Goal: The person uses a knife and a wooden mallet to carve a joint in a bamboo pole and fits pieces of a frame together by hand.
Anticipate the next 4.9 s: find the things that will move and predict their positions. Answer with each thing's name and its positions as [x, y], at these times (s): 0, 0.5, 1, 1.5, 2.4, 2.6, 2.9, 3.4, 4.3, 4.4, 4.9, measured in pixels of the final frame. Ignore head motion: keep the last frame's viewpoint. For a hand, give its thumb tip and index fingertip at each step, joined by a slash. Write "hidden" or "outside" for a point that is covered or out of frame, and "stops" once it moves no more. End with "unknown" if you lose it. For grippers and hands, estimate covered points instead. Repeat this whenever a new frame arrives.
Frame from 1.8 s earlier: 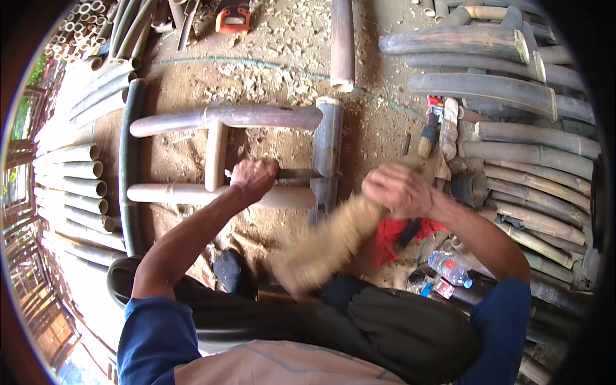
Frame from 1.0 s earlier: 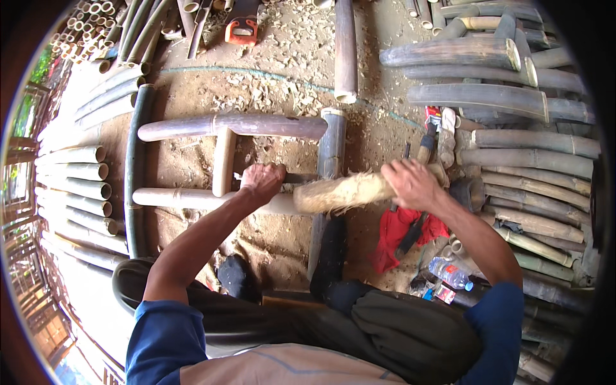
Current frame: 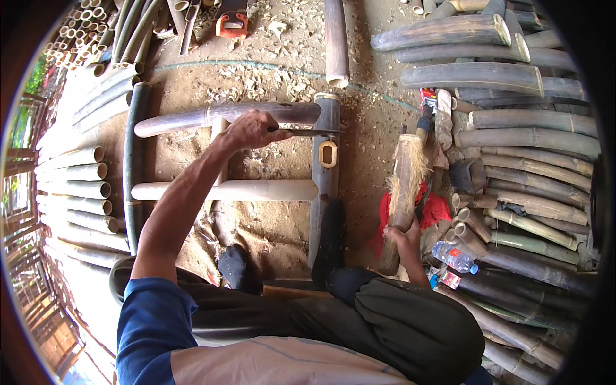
frayed wooden mallet: [403, 197] [392, 182] [382, 159] [358, 150] [385, 124] [353, 167] [398, 156] [394, 166] [400, 165] [419, 162] [398, 167]
long straight knife with black handle: [296, 132] [295, 138] [294, 139] [292, 137] [294, 140] [294, 142] [304, 149] [303, 139] [298, 141] [300, 143] [291, 170]
left hand: [289, 135]/[273, 137] [285, 141]/[269, 142] [284, 144]/[266, 144] [283, 143]/[267, 140] [282, 142]/[270, 146] [285, 142]/[267, 146] [296, 158]/[274, 157] [298, 147]/[275, 145] [292, 147]/[273, 145] [293, 149]/[276, 147] [279, 178]/[272, 167]
right hand: [389, 228]/[397, 212] [382, 214]/[392, 191] [374, 197]/[397, 163] [360, 181]/[379, 148] [366, 169]/[383, 144] [362, 199]/[373, 170] [390, 184]/[399, 162] [387, 203]/[404, 176] [397, 202]/[401, 177] [394, 198]/[402, 176] [393, 196]/[400, 174]

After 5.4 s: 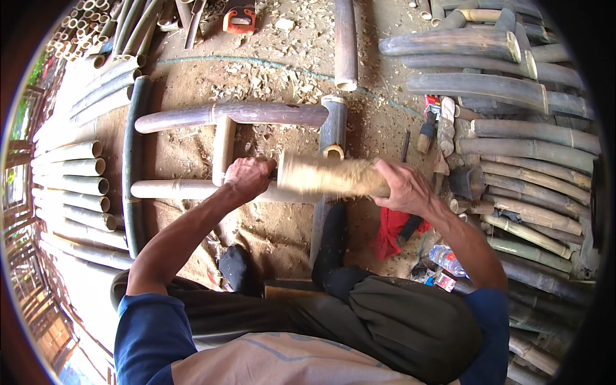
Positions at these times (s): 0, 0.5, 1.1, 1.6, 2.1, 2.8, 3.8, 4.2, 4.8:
frayed wooden mallet: [351, 178] [354, 171] [344, 182] [388, 113] [371, 149] [360, 154] [341, 179] [347, 182] [344, 172]
long straight knife with black handle: [273, 173] [285, 170] [287, 164] [291, 142] [295, 143] [296, 145] [267, 169] [289, 168] [280, 167]
left hand: [267, 171]/[265, 172] [264, 170]/[267, 167] [265, 165]/[268, 160] [279, 159]/[276, 156] [285, 148]/[271, 146] [284, 146]/[266, 149] [266, 173]/[266, 166] [259, 173]/[266, 164] [261, 172]/[267, 158]
right hand: [377, 198]/[377, 166] [378, 184]/[365, 153] [373, 188]/[363, 160] [390, 153]/[401, 124] [377, 180]/[391, 135] [372, 185]/[384, 140] [369, 194]/[366, 155] [370, 184]/[357, 157] [366, 179]/[353, 152]

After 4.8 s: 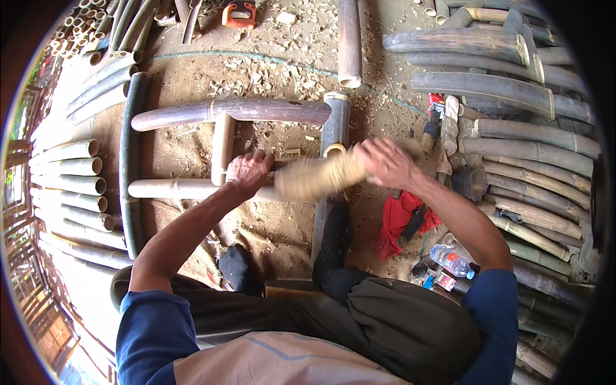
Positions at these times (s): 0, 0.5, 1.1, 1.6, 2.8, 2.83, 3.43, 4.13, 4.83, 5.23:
frayed wooden mallet: [345, 170] [403, 126] [407, 160] [400, 176] [405, 197] [402, 202] [422, 149] [400, 165] [399, 179] [402, 158]
long straight knife with black handle: [279, 166] [310, 147] [314, 145] [313, 149] [308, 167] [307, 166] [315, 152] [316, 148] [314, 152] [305, 164]
left hand: [259, 170]/[266, 156] [301, 153]/[283, 156] [307, 151]/[292, 150] [303, 154]/[286, 154] [283, 168]/[294, 153] [283, 169]/[294, 153] [307, 161]/[295, 159] [306, 153]/[287, 157] [307, 155]/[289, 158] [294, 170]/[288, 161]
right hand: [367, 178]/[354, 150] [399, 159]/[425, 129] [403, 197]/[421, 163] [405, 206]/[418, 174] [421, 203]/[417, 175] [422, 202]/[417, 175] [425, 179]/[438, 147] [405, 196]/[414, 161] [408, 199]/[413, 163] [404, 189]/[418, 148]

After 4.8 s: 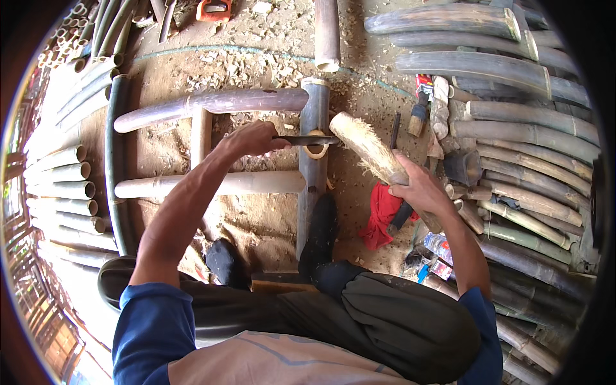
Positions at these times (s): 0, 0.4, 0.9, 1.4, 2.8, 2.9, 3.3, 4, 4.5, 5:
frayed wooden mallet: [383, 166] [385, 143] [335, 157] [343, 133] [360, 92] stops
long straight knife with black handle: [294, 141] [284, 153] [257, 148] [272, 136] [220, 73] stops
curved carving knife with wooden handle: [420, 110] [420, 110] [420, 110] [420, 110] [420, 110] [420, 110] [417, 117] [427, 192] [341, 208] [350, 204]
red and white cardboard packet: [424, 84] [424, 84] [424, 84] [424, 84] [424, 84] [424, 84] [423, 93] [405, 114] [309, 135] [58, 191]
left hand: [289, 144]/[271, 148] [275, 160]/[269, 151] [256, 151]/[253, 147] [265, 138]/[249, 143] [229, 136]/[230, 134] [230, 136]/[231, 134] [235, 184]/[236, 180] [350, 121]/[346, 116] [295, 133]/[297, 138] [64, 187]/[73, 157]
right hand: [396, 186]/[401, 149] [391, 176]/[405, 132] [368, 172]/[342, 139] [352, 164]/[365, 125] [419, 118]/[429, 118] [416, 115]/[427, 118] [409, 117]/[409, 120] [419, 222]/[426, 183] [338, 224]/[329, 202] [357, 195]/[336, 190]

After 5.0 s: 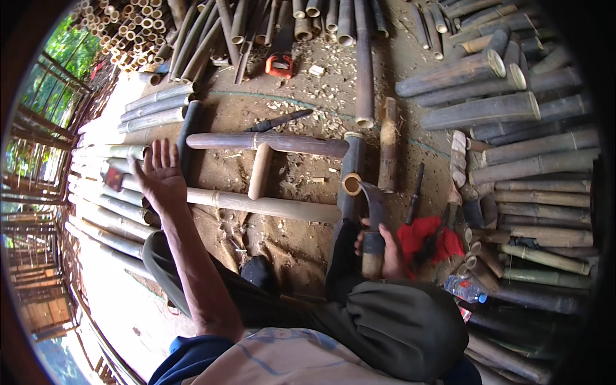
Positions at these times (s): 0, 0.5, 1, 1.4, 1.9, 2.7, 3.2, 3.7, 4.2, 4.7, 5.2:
curved carving knife with wooden handle: [373, 231] [330, 207] [355, 192] [481, 215] [485, 204] [464, 214] [398, 175] [370, 214] [375, 180] [374, 192] [348, 218]
red and white cardboard packet: [115, 177] [114, 196] stops
left hand: [141, 163]/[152, 148] [335, 201]/[340, 198] [351, 202]/[345, 185] [276, 211]/[276, 197] [162, 216]/[165, 215] [190, 218]/[180, 201] [416, 223]/[430, 196] [372, 236]/[395, 217] [386, 189]/[396, 154] [393, 199]/[383, 154] [359, 218]/[376, 177]
right hand: [379, 224]/[362, 221] [353, 214]/[352, 194] [352, 211]/[355, 197] [480, 224]/[481, 219] [486, 210]/[492, 211] [464, 197]/[461, 192] [404, 172]/[396, 165] [378, 221]/[379, 217] [381, 187]/[379, 180] [386, 197]/[379, 188] [352, 198]/[347, 201]

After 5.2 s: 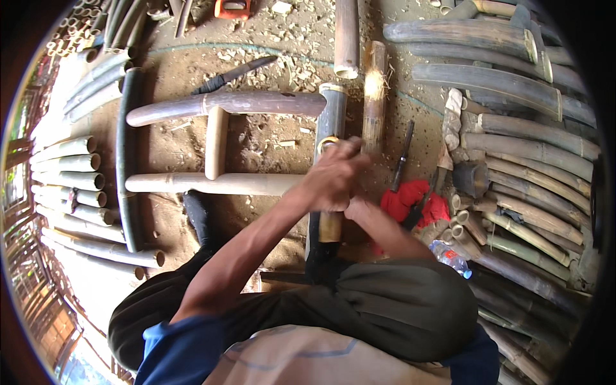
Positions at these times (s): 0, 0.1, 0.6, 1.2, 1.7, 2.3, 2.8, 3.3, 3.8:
curved carving knife with wooden handle: [332, 197] [330, 183] [308, 199] [308, 194] [304, 181] [306, 204] [294, 183] [295, 174] [301, 165]
left hand: [343, 195]/[365, 147] [325, 210]/[321, 158] [282, 217]/[278, 208] [286, 211]/[285, 202] [278, 190]/[277, 186] [310, 230]/[295, 223] [279, 199]/[274, 194] [274, 183]/[269, 182] [279, 169]/[276, 165]
right hand: [335, 167]/[328, 168] [337, 163]/[325, 171] [325, 180]/[317, 184] [325, 170]/[318, 179] [325, 170]/[312, 173] [312, 174]/[311, 180] [315, 163]/[308, 165] [318, 158]/[310, 159] [322, 155]/[314, 155]

